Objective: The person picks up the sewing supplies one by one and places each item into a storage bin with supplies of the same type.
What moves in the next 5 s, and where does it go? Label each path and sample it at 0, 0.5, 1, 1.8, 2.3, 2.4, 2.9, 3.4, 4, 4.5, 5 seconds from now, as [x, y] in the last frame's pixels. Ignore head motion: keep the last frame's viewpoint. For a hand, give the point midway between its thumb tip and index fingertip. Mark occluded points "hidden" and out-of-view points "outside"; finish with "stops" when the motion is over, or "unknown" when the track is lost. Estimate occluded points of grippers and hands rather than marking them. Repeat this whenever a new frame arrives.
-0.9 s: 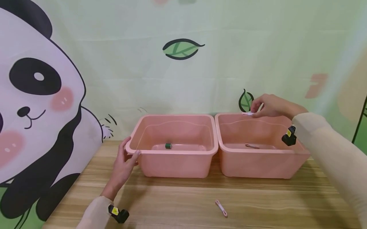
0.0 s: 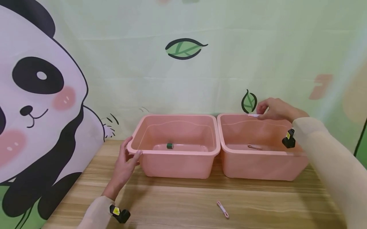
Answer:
pink and white thread snips: [255, 115] [251, 146] stops
right hand: [250, 117] [249, 113] [248, 113] [246, 113] [246, 116] [246, 117] [247, 122] [242, 131] [237, 147] [227, 163] [222, 178]

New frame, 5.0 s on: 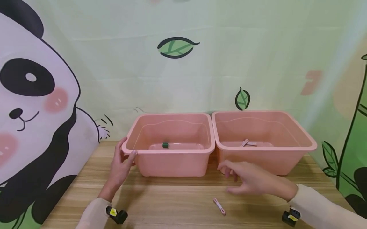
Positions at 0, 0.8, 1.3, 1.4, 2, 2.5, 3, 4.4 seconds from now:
pink and white thread snips: [219, 205] [219, 205] [219, 205] [219, 204] [220, 201] [220, 200] [220, 200] [219, 171]
right hand: [217, 175] [212, 192] [212, 197] [213, 197] [218, 195] [218, 195] [218, 194] [218, 166]

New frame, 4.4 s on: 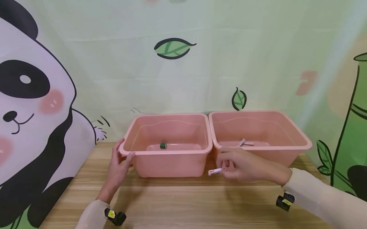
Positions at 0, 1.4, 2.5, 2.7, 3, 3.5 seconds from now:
pink and white thread snips: [216, 171] [231, 124] [248, 109] stops
right hand: [216, 166] [229, 125] [243, 112] stops

